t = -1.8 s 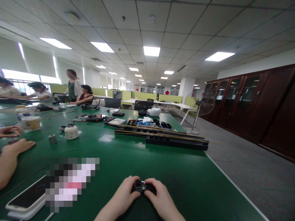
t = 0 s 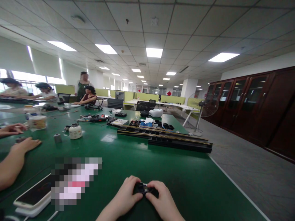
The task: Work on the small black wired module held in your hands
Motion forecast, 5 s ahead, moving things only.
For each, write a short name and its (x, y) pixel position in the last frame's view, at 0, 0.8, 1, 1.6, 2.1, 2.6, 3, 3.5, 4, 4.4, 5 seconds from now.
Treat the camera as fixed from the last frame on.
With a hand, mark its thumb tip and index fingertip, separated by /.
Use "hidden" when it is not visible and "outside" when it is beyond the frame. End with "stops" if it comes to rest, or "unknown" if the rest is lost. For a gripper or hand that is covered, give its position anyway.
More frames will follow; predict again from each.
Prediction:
small grey metallic insert: (146, 188) (146, 188) (146, 188) (146, 187) (162, 173) (174, 169) (156, 180) (146, 188) (146, 190) (145, 189) (145, 187)
right hand: (148, 195)/(146, 188) (148, 194)/(145, 189) (148, 194)/(145, 188) (148, 192)/(146, 187) (162, 175)/(162, 168) (173, 172)/(173, 166) (156, 183)/(155, 175) (147, 194)/(144, 188) (147, 195)/(143, 189) (148, 196)/(144, 185) (152, 192)/(147, 182)

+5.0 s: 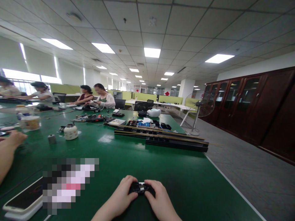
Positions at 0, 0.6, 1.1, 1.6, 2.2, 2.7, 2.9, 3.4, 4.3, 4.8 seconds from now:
small grey metallic insert: (142, 187) (142, 186) (142, 189) (142, 189) (142, 188) (153, 177) (160, 172) (170, 168) (142, 186) (143, 190)
left hand: (134, 195)/(138, 186) (135, 195)/(138, 180) (133, 199)/(138, 186) (133, 198)/(138, 185) (134, 196)/(138, 185) (135, 195)/(138, 181) (135, 195)/(139, 182) stops
right hand: (149, 192)/(144, 182) (148, 192)/(144, 183) (144, 195)/(142, 186) (144, 195)/(142, 188) (144, 194)/(142, 188) (154, 179)/(153, 174) (160, 174)/(161, 168) (170, 171)/(170, 165) (144, 188)/(141, 183) (143, 195)/(140, 188)

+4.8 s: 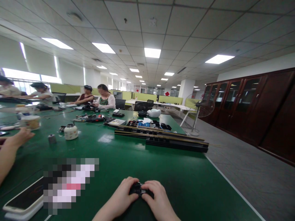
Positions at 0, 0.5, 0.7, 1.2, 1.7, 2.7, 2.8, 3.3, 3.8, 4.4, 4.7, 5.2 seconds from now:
small black module housing: (139, 189) (139, 189) (138, 189) (142, 182) (143, 180) (142, 184) (143, 184) (143, 184) (143, 186) stops
small grey metallic insert: (143, 190) (142, 192) (142, 192) (143, 182) (146, 179) (148, 182) (151, 180) (163, 172) (165, 171) (153, 181) (149, 182) (146, 188)
left hand: (135, 196)/(140, 183) (134, 197)/(140, 184) (134, 198)/(140, 183) (141, 188)/(140, 177) (143, 185)/(141, 175) (144, 192)/(141, 179) (144, 192)/(141, 179) stops
right hand: (143, 195)/(141, 189) (142, 198)/(140, 190) (144, 198)/(140, 188) (148, 188)/(145, 177) (150, 183)/(147, 175) (150, 186)/(147, 180) (152, 183)/(150, 176) (163, 173)/(162, 167) (165, 173)/(164, 167) (154, 185)/(151, 178) (150, 186)/(148, 178) (147, 192)/(143, 188)

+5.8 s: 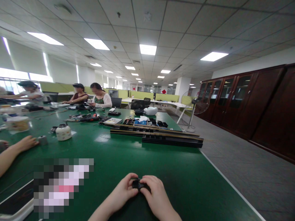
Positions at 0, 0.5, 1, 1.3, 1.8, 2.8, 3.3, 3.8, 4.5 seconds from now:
left hand: (139, 193)/(138, 179) (140, 193)/(139, 179) (140, 192)/(139, 179) (139, 194)/(139, 180) (137, 195)/(138, 180) (132, 194)/(137, 182) stops

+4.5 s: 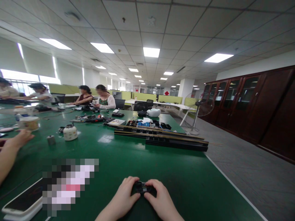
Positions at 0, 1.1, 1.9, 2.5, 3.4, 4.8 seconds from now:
small grey metallic insert: (144, 187) (145, 186) (161, 173) (172, 168) (144, 185) (144, 188)
right hand: (148, 194)/(145, 187) (147, 192)/(145, 186) (161, 174)/(160, 169) (173, 171)/(172, 164) (148, 190)/(145, 183) (144, 193)/(142, 186)

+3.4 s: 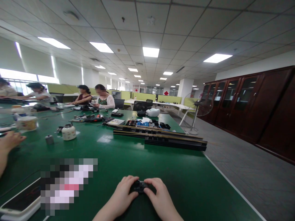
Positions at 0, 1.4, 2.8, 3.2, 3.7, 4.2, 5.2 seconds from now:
left hand: (134, 194)/(140, 180) (135, 193)/(140, 181) (137, 191)/(140, 173) (138, 191)/(139, 175) (140, 190)/(139, 172) (140, 191)/(141, 178) (143, 189)/(142, 179)
right hand: (147, 189)/(143, 183) (143, 192)/(141, 185) (147, 187)/(146, 176) (145, 185)/(146, 176) (146, 185)/(146, 176) (145, 186)/(146, 175) (144, 186)/(144, 179)

